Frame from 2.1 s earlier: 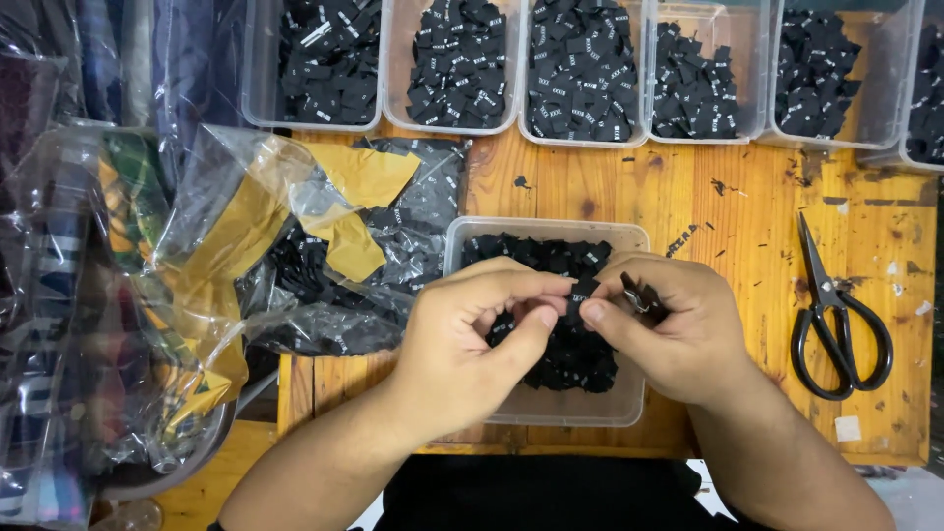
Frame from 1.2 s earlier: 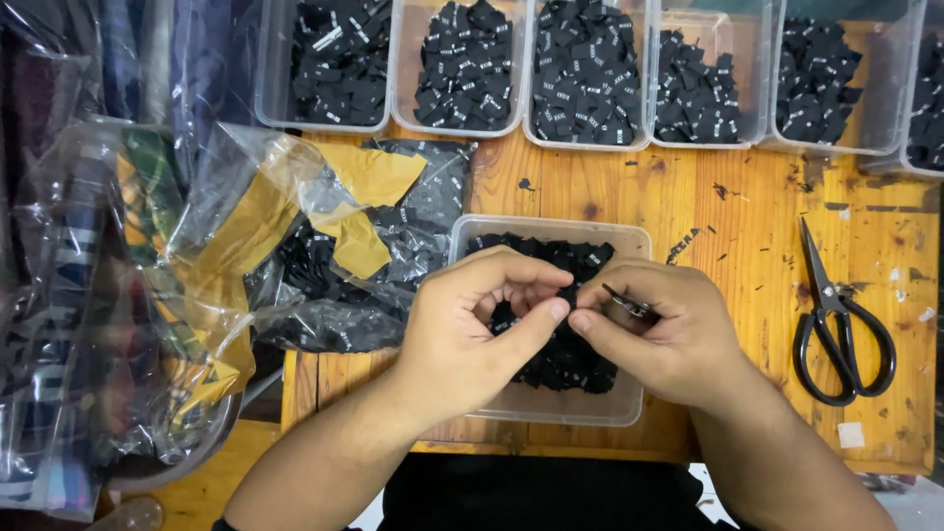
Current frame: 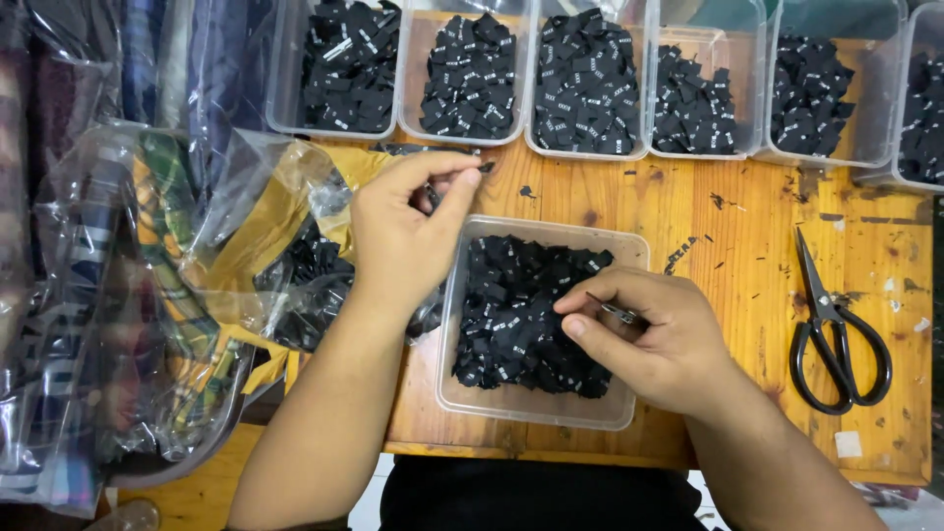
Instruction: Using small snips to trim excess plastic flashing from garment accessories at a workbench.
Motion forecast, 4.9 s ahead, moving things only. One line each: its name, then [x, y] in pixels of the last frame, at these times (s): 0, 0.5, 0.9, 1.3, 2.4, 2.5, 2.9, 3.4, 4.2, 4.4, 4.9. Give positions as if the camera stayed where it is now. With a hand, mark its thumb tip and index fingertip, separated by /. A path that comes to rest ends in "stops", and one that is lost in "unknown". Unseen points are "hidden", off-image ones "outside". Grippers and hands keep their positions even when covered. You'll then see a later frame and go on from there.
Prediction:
small black thread snips: [621, 314] [620, 314] [622, 313] [704, 287] [695, 270] [692, 266] [687, 259] [673, 265] [675, 265] [675, 264] [668, 267]
left hand: [471, 174]/[477, 164] [462, 145]/[471, 134] [461, 145]/[472, 128] [455, 183]/[474, 156] [494, 363]/[524, 261] [495, 356]/[528, 261] [449, 310]/[463, 327] [480, 298]/[480, 321] [504, 284]/[518, 258] [508, 276]/[519, 256] [510, 302]/[534, 262]
right hand: [571, 321]/[562, 313] [569, 322]/[561, 314] [571, 318]/[564, 314] [643, 279]/[640, 269] [649, 236]/[658, 226] [647, 238]/[657, 223] [641, 236]/[654, 215] [625, 241]/[629, 227] [626, 247]/[628, 227] [625, 247]/[627, 227] [615, 249]/[620, 231]

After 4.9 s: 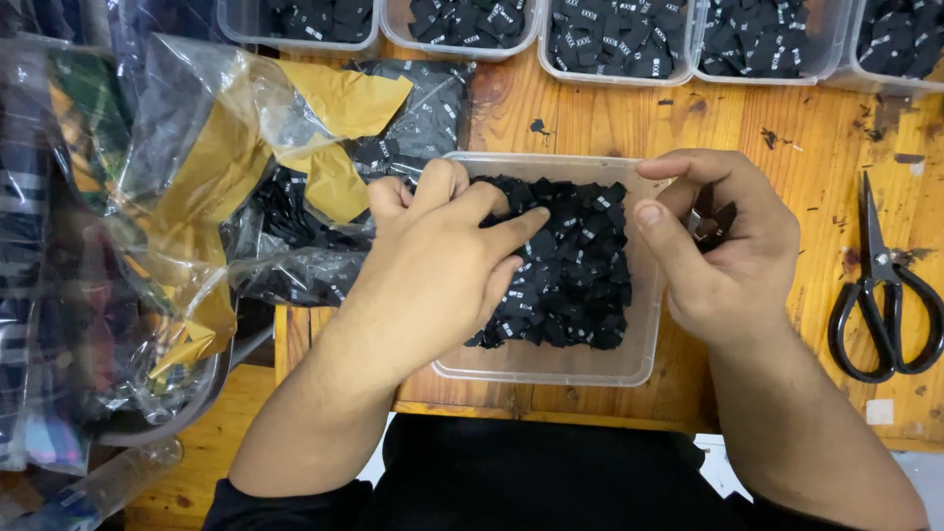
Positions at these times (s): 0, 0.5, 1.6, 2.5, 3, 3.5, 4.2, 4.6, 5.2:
small black thread snips: [708, 223] [707, 220] [698, 227] [676, 248] [637, 250] [620, 285] [586, 323] [575, 315] [570, 313]
square clear plastic tub of black labels: [546, 268] [546, 268] [546, 268] [551, 277] [555, 279] [549, 283] [555, 289] stops
left hand: [514, 260]/[544, 214] [525, 249]/[526, 267] [530, 235]/[553, 239] [539, 243]/[548, 241] [540, 239]/[547, 241] [532, 232]/[540, 238] [544, 229]/[514, 226] [533, 225]/[518, 227] [532, 221]/[522, 230]
right hand: [644, 200]/[651, 177] [642, 202]/[645, 179] [633, 211]/[636, 186] [618, 232]/[623, 202] [601, 238]/[604, 207] [585, 255]/[596, 230] [588, 304]/[541, 267] [590, 317]/[537, 254] [589, 323]/[538, 246]

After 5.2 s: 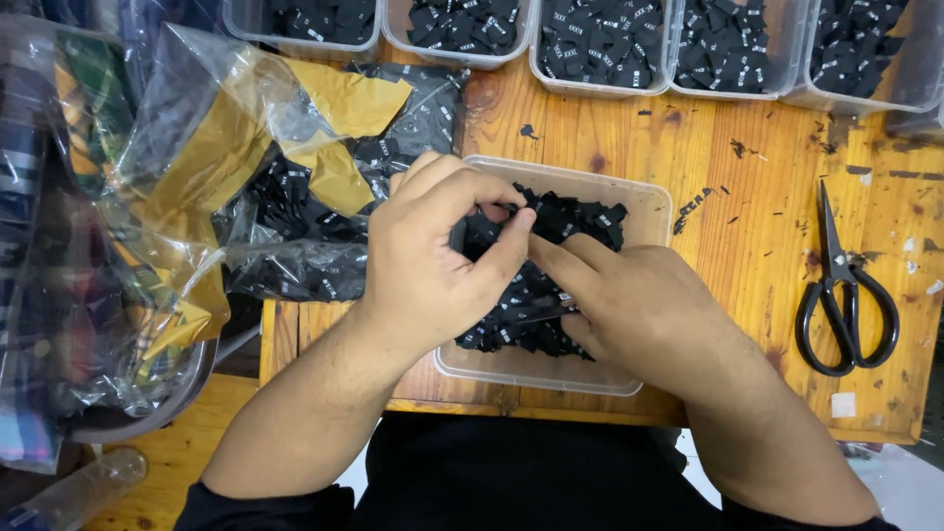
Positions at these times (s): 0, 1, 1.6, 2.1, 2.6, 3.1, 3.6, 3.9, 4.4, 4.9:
small black thread snips: [558, 305] [590, 300] [583, 299] [578, 298] [583, 250] [564, 318] hidden hidden hidden hidden
left hand: [526, 206]/[518, 214] [518, 202]/[513, 205] [518, 204]/[512, 205] [518, 203]/[512, 202] [505, 189]/[514, 187] [502, 190]/[511, 179] [503, 198]/[500, 188] [496, 194]/[495, 182] [498, 193]/[501, 190] [500, 193]/[500, 189]
right hand: [576, 316]/[528, 241] [576, 312]/[542, 237] [567, 286]/[582, 297] [580, 308]/[544, 249] [594, 273]/[576, 213] [583, 342]/[560, 286] [567, 350]/[563, 314] stops

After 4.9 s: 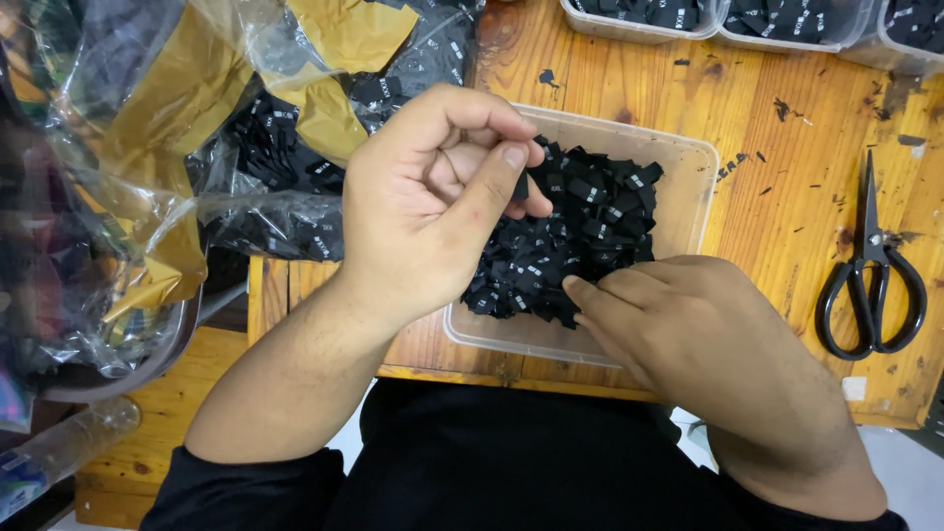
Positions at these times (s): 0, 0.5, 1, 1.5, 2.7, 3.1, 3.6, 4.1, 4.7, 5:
small black thread snips: hidden hidden [601, 290] [642, 270] [675, 253] [655, 255] [631, 259] [609, 262] [652, 275] [662, 268]
small black size label: [521, 184] [520, 187] [509, 217] [498, 249] hidden hidden hidden hidden [578, 268] [573, 262]
left hand: [524, 145]/[525, 139] [521, 148]/[527, 142] [480, 190]/[522, 186] [481, 265]/[513, 276] [568, 228]/[565, 237] [533, 189]/[554, 179] [524, 175]/[540, 166] [513, 212]/[567, 194] [570, 276]/[589, 263] [580, 273]/[572, 280]
right hand: [582, 319]/[575, 288] [584, 317]/[581, 288] [617, 310]/[609, 273] [649, 289]/[647, 248] [663, 276]/[672, 213] [617, 250]/[625, 235] [605, 250]/[606, 240] [623, 277]/[613, 240] [639, 294]/[642, 239] [649, 297]/[645, 231]

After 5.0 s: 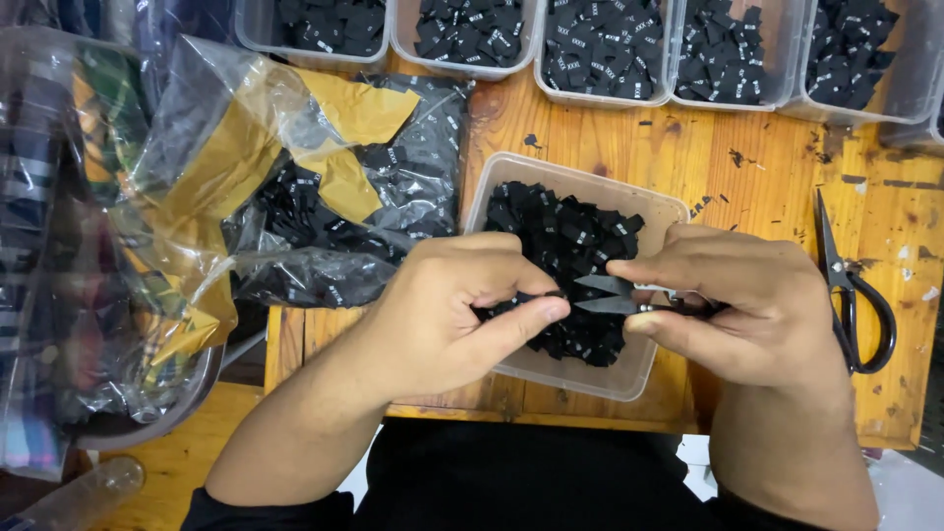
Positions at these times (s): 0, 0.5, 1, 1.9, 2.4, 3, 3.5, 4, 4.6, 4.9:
small black thread snips: [637, 298] [628, 287] [651, 248] [637, 245] [618, 297] [603, 316] [599, 317] [597, 316] [603, 307] [634, 292]
small black size label: [558, 295] [578, 314] [578, 303] [578, 284] [550, 279] [558, 303] [556, 308] [554, 308] [553, 303] [544, 291]
left hand: [563, 303]/[558, 311] [587, 327]/[573, 324] [547, 291]/[574, 305] [571, 304]/[573, 281] [554, 286]/[568, 307] [559, 310]/[578, 320] [557, 314]/[578, 322] [556, 313]/[578, 322] [559, 310]/[576, 319] [547, 304]/[588, 272]
right hand: [628, 324]/[619, 267] [591, 315]/[590, 305] [617, 270]/[618, 287] [600, 273]/[597, 297] [636, 298]/[586, 325] [607, 333]/[580, 316] [597, 333]/[574, 319] [593, 333]/[572, 320] [604, 318]/[576, 309] [584, 340]/[582, 289]

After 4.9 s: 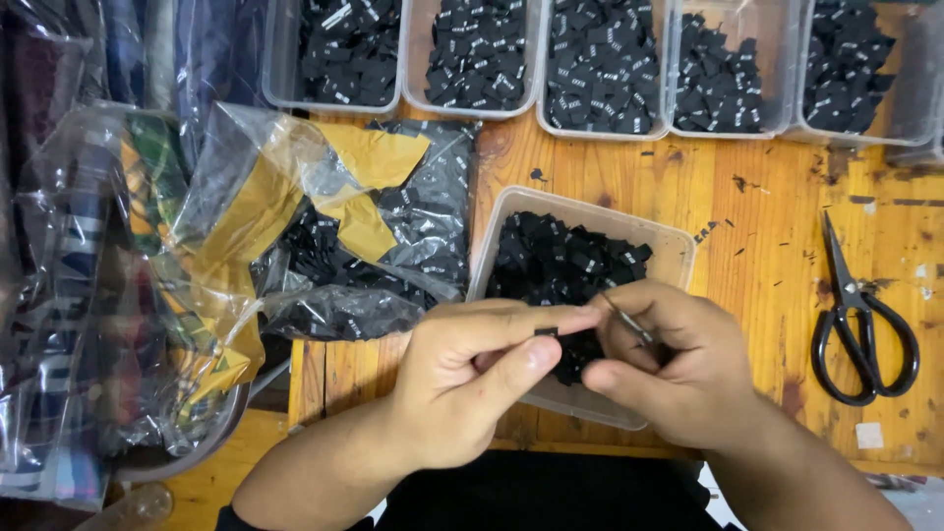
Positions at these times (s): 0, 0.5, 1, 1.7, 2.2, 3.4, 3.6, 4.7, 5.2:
small black thread snips: [636, 327] [638, 331] [641, 318] [623, 332] [641, 323] [601, 329] [596, 337] stops
small black size label: [546, 332] [574, 338] [558, 325] [577, 334] [563, 322] [557, 325] [554, 331] stops
left hand: [549, 345]/[588, 312] [569, 348]/[586, 287] [551, 329]/[554, 322] [572, 342]/[588, 322] [547, 321]/[552, 317] [544, 325]/[551, 318] [547, 326]/[553, 322] [546, 330]/[548, 329] [545, 334]/[550, 329]
right hand: [589, 375]/[586, 325] [581, 347]/[589, 350] [593, 335]/[591, 326] [579, 348]/[588, 342] [588, 340]/[591, 322] [600, 346]/[567, 320] [596, 363]/[562, 324] [588, 363]/[558, 324] [588, 361]/[558, 325]

